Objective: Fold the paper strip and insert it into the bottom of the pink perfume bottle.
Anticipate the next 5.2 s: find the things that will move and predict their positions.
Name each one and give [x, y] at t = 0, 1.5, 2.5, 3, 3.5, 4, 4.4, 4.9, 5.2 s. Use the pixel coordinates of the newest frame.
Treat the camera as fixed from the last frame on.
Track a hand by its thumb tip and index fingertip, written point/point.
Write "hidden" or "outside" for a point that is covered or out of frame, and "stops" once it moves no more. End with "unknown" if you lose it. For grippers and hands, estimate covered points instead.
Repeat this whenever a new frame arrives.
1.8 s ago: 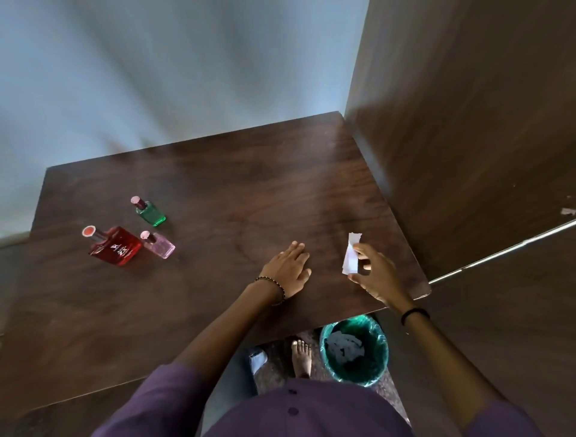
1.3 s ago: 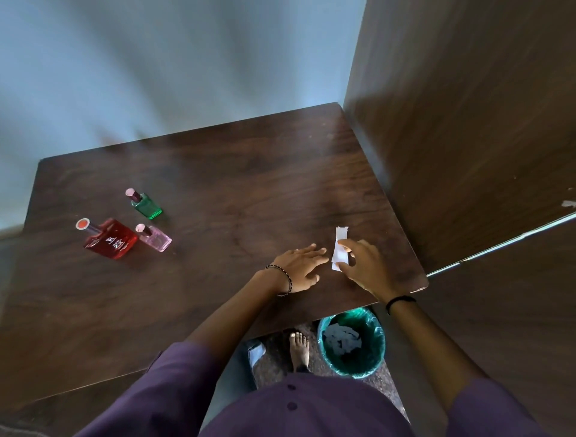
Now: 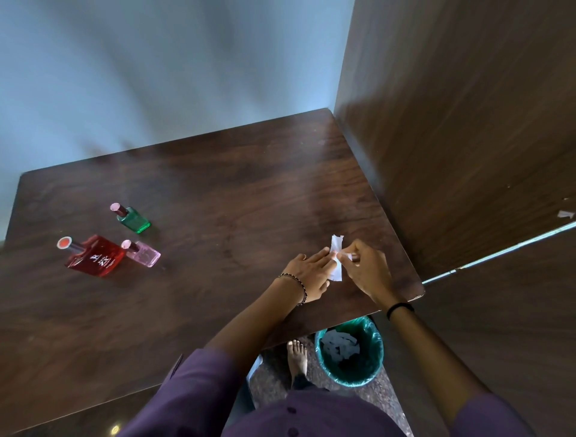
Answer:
pink perfume bottle: [143, 254] [143, 254] [143, 254] [141, 252] [173, 236] [248, 252] [263, 258] [278, 257] [284, 254]
pink metallic bottle cap: [129, 245] [129, 245] [129, 245] [126, 245] [165, 215] [227, 227] [244, 233] [246, 225] [252, 227]
white paper strip: [344, 257] [341, 253] [219, 255] [191, 276] [189, 273] [230, 252] [245, 247] [241, 239] [248, 241]
left hand: [327, 277]/[333, 256] [330, 278]/[335, 250] [217, 249]/[224, 250] [180, 270]/[187, 268] [186, 268]/[188, 267] [230, 245]/[234, 240] [250, 230]/[258, 242] [245, 211]/[252, 224] [251, 215]/[257, 226]
right hand: [339, 254]/[346, 257] [344, 252]/[350, 264] [237, 262]/[232, 261] [145, 264]/[142, 243] [166, 242]/[168, 234] [237, 244]/[234, 250] [249, 251]/[249, 258] [264, 257]/[263, 255] [270, 254]/[264, 247]

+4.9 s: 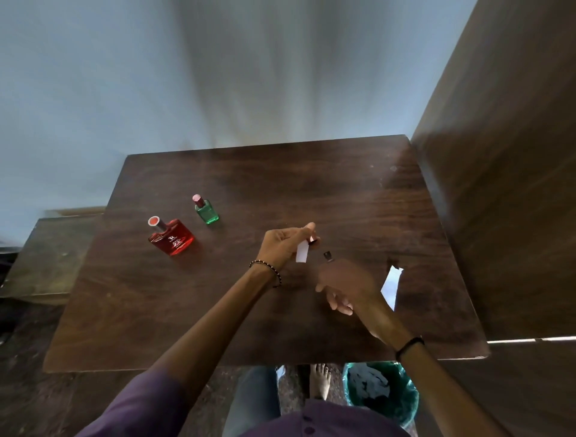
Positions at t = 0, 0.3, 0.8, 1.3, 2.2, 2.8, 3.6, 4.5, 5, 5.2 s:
pink perfume bottle: [337, 277] [344, 275] [329, 269] [323, 257] [354, 254] [356, 252] [342, 253] [276, 182] [264, 173] [262, 174]
pink metallic bottle cap: [312, 239] [317, 242] [316, 241] [319, 235] [319, 233] [332, 234] [326, 231] [279, 162] [262, 158] [261, 160]
white paper strip: [302, 250] [309, 255] [311, 257] [315, 256] [315, 248] [326, 252] [318, 245] [261, 195] [257, 187] [256, 188]
left hand: [312, 225]/[315, 238] [317, 229]/[319, 242] [314, 230]/[320, 249] [316, 226]/[324, 242] [313, 225]/[324, 235] [326, 226]/[336, 239] [314, 221]/[324, 234] [270, 201]/[273, 205] [263, 191]/[268, 197] [263, 191]/[268, 197]
right hand: [323, 274]/[321, 271] [330, 272]/[324, 264] [319, 265]/[316, 247] [313, 262]/[319, 244] [340, 256]/[348, 246] [347, 248]/[346, 245] [340, 240]/[338, 239] [274, 182]/[279, 170] [264, 174]/[263, 161] [264, 177]/[262, 164]

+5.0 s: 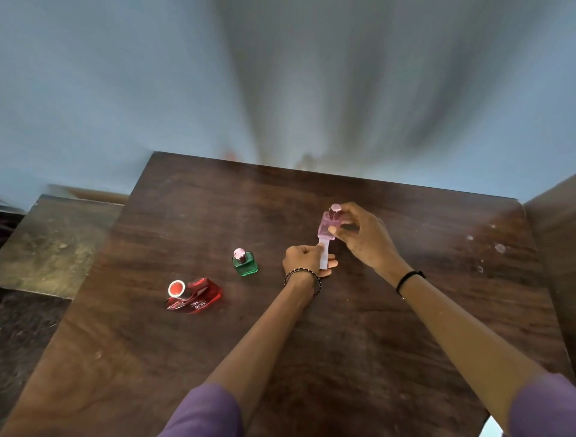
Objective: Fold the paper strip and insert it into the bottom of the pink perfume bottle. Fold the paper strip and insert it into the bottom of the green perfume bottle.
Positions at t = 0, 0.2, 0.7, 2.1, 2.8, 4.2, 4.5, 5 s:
white paper strip with torn end: [491, 429] [491, 429] [491, 429] outside outside outside outside outside
left hand: [321, 246]/[326, 253] [321, 244]/[325, 253] [318, 250]/[322, 258] outside outside outside outside outside
right hand: [330, 228]/[331, 209] [329, 231]/[329, 212] [335, 242]/[335, 219] outside outside outside outside outside

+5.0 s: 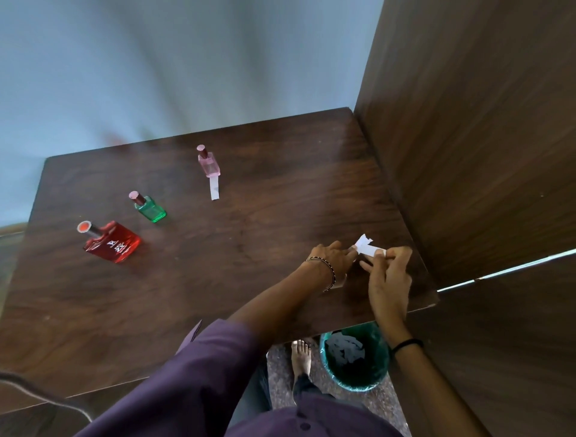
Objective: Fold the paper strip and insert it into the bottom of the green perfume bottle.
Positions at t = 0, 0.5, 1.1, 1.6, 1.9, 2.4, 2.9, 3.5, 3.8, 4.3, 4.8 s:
green perfume bottle: [149, 208] [149, 208] [149, 208] [149, 208] [149, 205] [200, 221] [260, 260] [279, 257] [287, 268] [293, 253] [289, 253]
pink metallic bottle cap: [136, 196] [136, 196] [136, 196] [136, 196] [137, 196] [196, 197] [238, 234] [259, 234] [249, 227] [258, 227] [267, 226]
white paper strip: [373, 251] [321, 251] [238, 254] [191, 248] [186, 249] [198, 255] [243, 249] [255, 248] [262, 247] [271, 244] [277, 238]
left hand: [344, 270]/[354, 245] [316, 237]/[325, 252] [236, 247]/[244, 250] [190, 247]/[188, 243] [184, 247]/[171, 249] [194, 252]/[195, 248] [241, 234]/[251, 245] [269, 225]/[276, 240] [256, 220]/[266, 233] [262, 218]/[272, 229] [271, 215]/[280, 228]
right hand: [379, 250]/[382, 253] [324, 261]/[325, 259] [259, 264]/[257, 262] [177, 228]/[181, 221] [146, 216]/[148, 194] [193, 217]/[197, 212] [250, 249]/[245, 258] [261, 256]/[272, 262] [268, 259]/[271, 265] [279, 253]/[274, 233] [280, 253]/[279, 234]

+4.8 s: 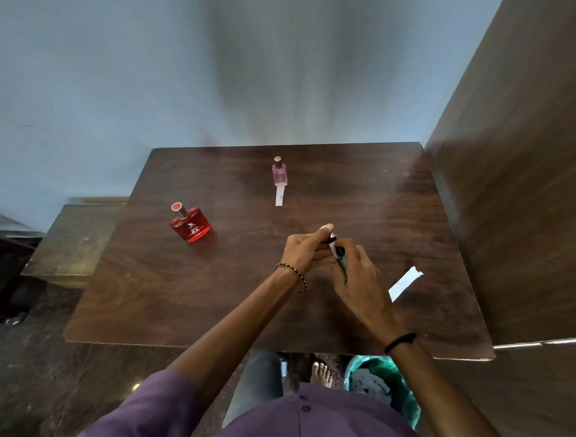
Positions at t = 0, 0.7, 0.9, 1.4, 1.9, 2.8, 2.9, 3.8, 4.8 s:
green perfume bottle: [342, 266] [351, 264] [349, 264] [344, 260] [349, 259] [343, 265] [343, 265] [357, 259] [362, 256]
right hand: [334, 264]/[336, 246] [338, 261]/[339, 244] [337, 261]/[335, 240] [330, 254]/[332, 245] [331, 252]/[335, 241] [327, 259]/[332, 241] [327, 259]/[331, 242] [337, 251]/[348, 234] [342, 247]/[352, 236]

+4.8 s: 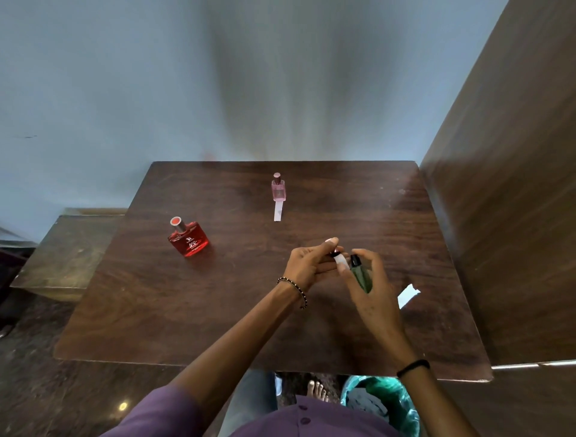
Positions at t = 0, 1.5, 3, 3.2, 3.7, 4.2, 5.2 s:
green perfume bottle: [361, 275] [370, 285] [353, 279] [350, 279] [342, 273] [340, 263] [325, 190]
pink metallic bottle cap: [334, 250] [341, 249] [342, 248] [345, 248] [335, 243] [337, 236] [332, 176]
white paper strip: [341, 261] [350, 260] [341, 276] [340, 278] [330, 270] [327, 252] [319, 213]
left hand: [336, 241]/[343, 254] [345, 241]/[350, 253] [342, 243]/[351, 253] [345, 243]/[353, 254] [337, 241]/[343, 253] [324, 242]/[333, 240] [319, 211]/[317, 209]
right hand: [341, 265]/[350, 254] [368, 258]/[355, 251] [354, 265]/[354, 263] [353, 262]/[352, 263] [347, 254]/[341, 256] [338, 251]/[340, 244] [323, 189]/[324, 184]

